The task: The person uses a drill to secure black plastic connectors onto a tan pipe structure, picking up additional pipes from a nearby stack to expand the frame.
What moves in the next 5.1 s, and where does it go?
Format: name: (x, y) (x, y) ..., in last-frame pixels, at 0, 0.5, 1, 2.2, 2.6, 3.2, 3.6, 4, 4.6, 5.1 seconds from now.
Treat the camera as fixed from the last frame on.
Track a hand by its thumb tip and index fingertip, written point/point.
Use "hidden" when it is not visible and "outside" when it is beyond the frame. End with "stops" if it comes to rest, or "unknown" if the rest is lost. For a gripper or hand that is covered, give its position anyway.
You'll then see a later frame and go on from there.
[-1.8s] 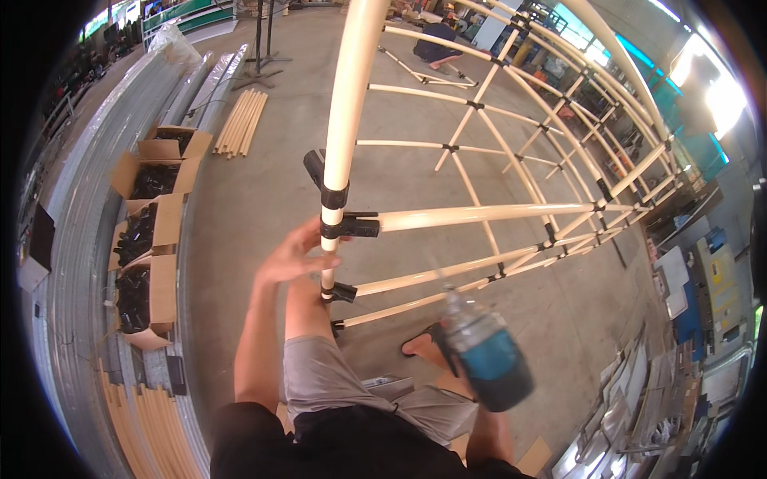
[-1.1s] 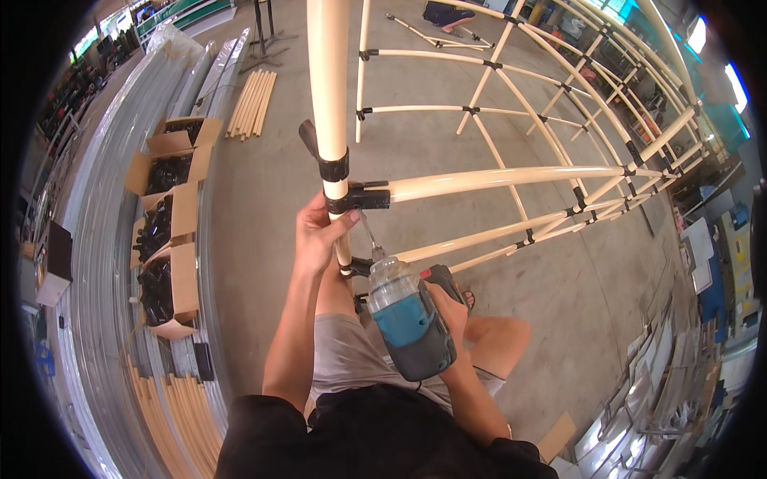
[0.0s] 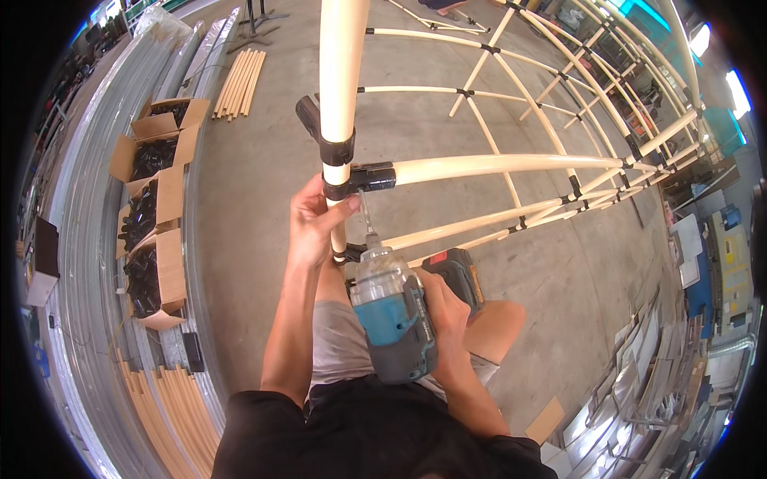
teal and black cordless drill: (399, 314) (404, 313) (415, 314) (473, 317) (466, 308) (464, 293) (434, 277) (404, 307) (371, 334) (372, 330)
left hand: (358, 202)/(352, 170) (358, 204)/(352, 173) (365, 206)/(359, 169) (340, 270)/(341, 248) (336, 273)/(335, 257) (350, 272)/(343, 251) (341, 272)/(335, 256) (322, 287)/(318, 278) (332, 282)/(330, 275) (337, 280)/(335, 274)
right hand: (404, 304)/(414, 274) (404, 303)/(414, 278) (397, 301)/(412, 275) (467, 315)/(464, 314) (458, 304)/(454, 305) (453, 295)/(454, 293) (425, 283)/(424, 284) (416, 320)/(398, 312) (369, 341)/(364, 324) (370, 333)/(367, 320)

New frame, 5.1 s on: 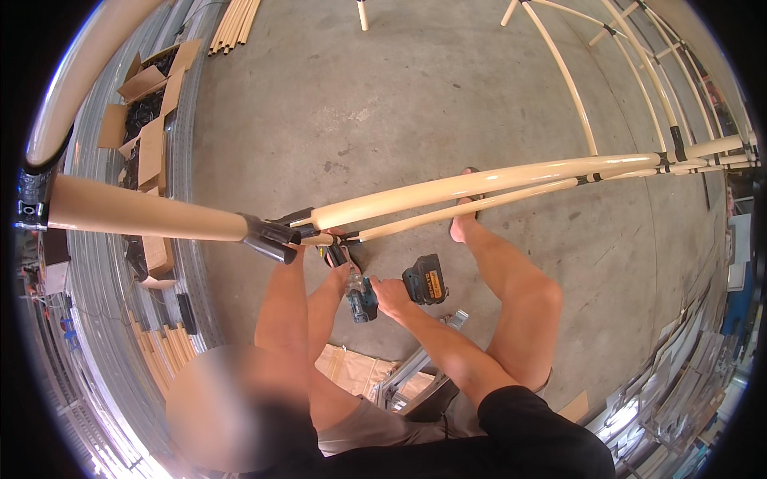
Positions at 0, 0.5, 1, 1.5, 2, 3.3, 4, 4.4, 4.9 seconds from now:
teal and black cordless drill: (381, 295) (378, 296) (378, 294) (380, 293) (378, 292) (405, 311) (542, 246) (494, 71) (399, 124)
left hand: (333, 233)/(334, 223) (336, 235)/(335, 226) (336, 237)/(336, 226) (341, 238)/(339, 228) (325, 231)/(327, 232) (282, 255)/(266, 223) (299, 233)/(289, 204) (318, 234)/(300, 202) (313, 255)/(300, 226)
right hand: (378, 298)/(376, 283) (376, 302)/(374, 287) (377, 300)/(374, 286) (379, 297)/(376, 284) (375, 293)/(373, 286) (405, 326)/(396, 298) (538, 210)/(527, 213) (446, 61)/(465, 60) (359, 154)/(366, 142)

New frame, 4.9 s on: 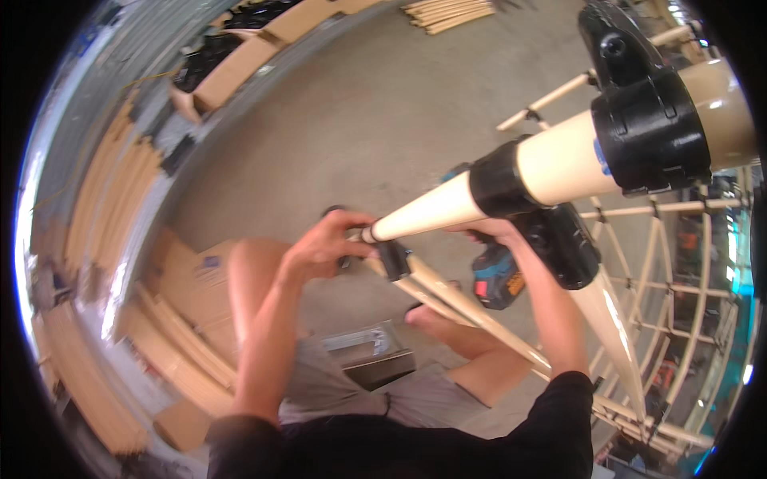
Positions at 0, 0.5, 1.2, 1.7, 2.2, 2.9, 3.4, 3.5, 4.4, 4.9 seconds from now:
teal and black cordless drill: (485, 245) (464, 207) (447, 200) (447, 197) (437, 182) (532, 297) (550, 454) (551, 457) (592, 477) (636, 475)
left hand: (379, 261)/(387, 234) (361, 246)/(374, 223) (389, 264)/(391, 225) (400, 275)/(400, 235) (366, 272)/(374, 235) (358, 256)/(351, 219) (635, 439)/(652, 429) (642, 423)/(659, 412) (640, 448)/(650, 441) (637, 427)/(644, 418)
right hand: (450, 232)/(459, 230) (440, 223)/(450, 217) (437, 213)/(448, 209) (436, 208)/(445, 204) (422, 207)/(425, 189) (519, 304)/(543, 282) (549, 455)/(557, 445) (548, 457)/(551, 453) (597, 473)/(596, 473) (640, 472)/(639, 472)

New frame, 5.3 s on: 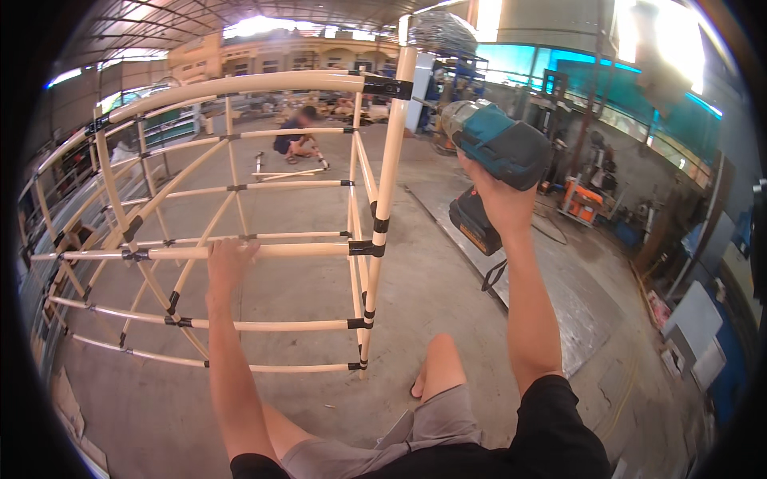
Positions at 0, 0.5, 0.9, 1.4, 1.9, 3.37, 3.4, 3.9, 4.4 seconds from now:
teal and black cordless drill: (491, 165) (474, 148) (444, 133) (437, 127) (440, 124) (459, 118) (460, 117) (499, 163) (504, 148)
left hand: (257, 247)/(242, 247) (237, 249)/(222, 254) (347, 129)/(341, 123) (371, 107)/(374, 110) (369, 105)/(373, 111) (372, 104)/(381, 107) (373, 103)/(381, 106) (374, 98)/(391, 98) (380, 99)/(397, 97)
right hand: (466, 154)/(474, 149) (459, 135)/(457, 137) (433, 127)/(428, 125) (427, 128)/(424, 125) (433, 132)/(434, 108) (446, 123)/(441, 119) (447, 122)/(441, 118) (466, 164)/(475, 152) (478, 164)/(476, 145)

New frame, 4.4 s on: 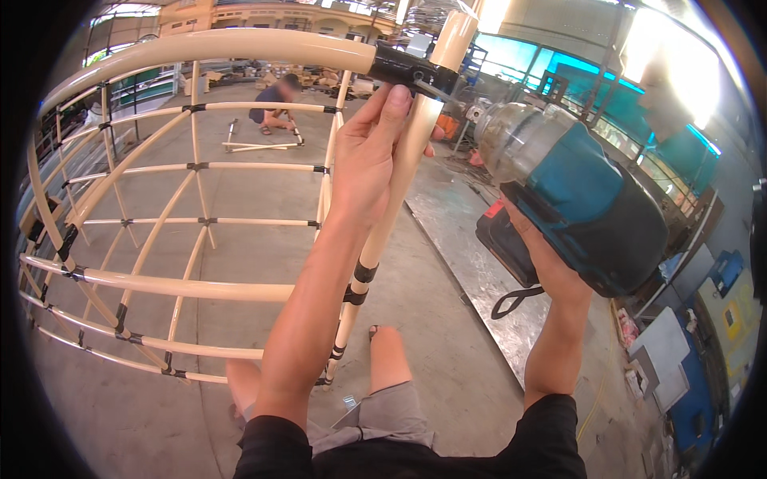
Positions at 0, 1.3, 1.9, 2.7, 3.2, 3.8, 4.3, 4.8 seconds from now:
teal and black cordless drill: (563, 204) (599, 184) (576, 263) (399, 136) (377, 144) (393, 133) (406, 125) (409, 116)
left hand: (397, 89)/(422, 90) (417, 86)/(434, 80) (435, 96)/(430, 90) (399, 94)/(396, 122) (398, 92)/(393, 126) (326, 68)/(364, 8) (355, 56)/(423, 5) (377, 40)/(442, 10)
right hand: (522, 216)/(526, 188) (550, 208)/(570, 174) (527, 246)/(538, 254) (376, 138)/(383, 113) (365, 157)/(367, 131) (372, 142)/(366, 123) (384, 136)/(379, 109) (390, 117)/(390, 98)

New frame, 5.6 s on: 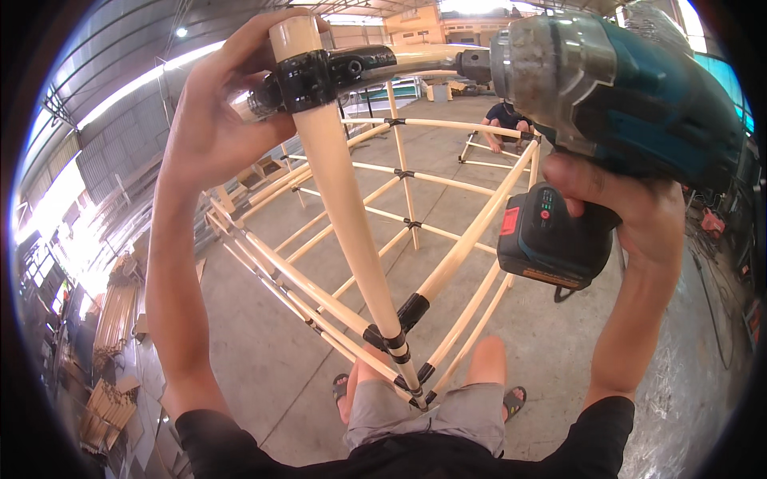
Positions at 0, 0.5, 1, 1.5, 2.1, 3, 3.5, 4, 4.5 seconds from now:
teal and black cordless drill: (593, 138) (590, 126) (596, 120) (602, 123) (601, 115) (631, 227) (511, 449) (582, 316) (745, 162)
left hand: (303, 109)/(316, 38) (299, 110)/(317, 44) (299, 107)/(313, 37) (300, 112)/(310, 24) (302, 115)/(314, 28) (331, 128)/(348, 81) (316, 113)/(365, 73) (403, 121)/(414, 89) (458, 95)/(465, 68)
right hand: (552, 173)/(566, 144) (547, 154)/(559, 132) (546, 159)/(550, 118) (549, 169)/(543, 133) (546, 162)/(557, 119) (582, 237)/(592, 195) (402, 343)/(472, 317) (498, 461)/(698, 428) unknown

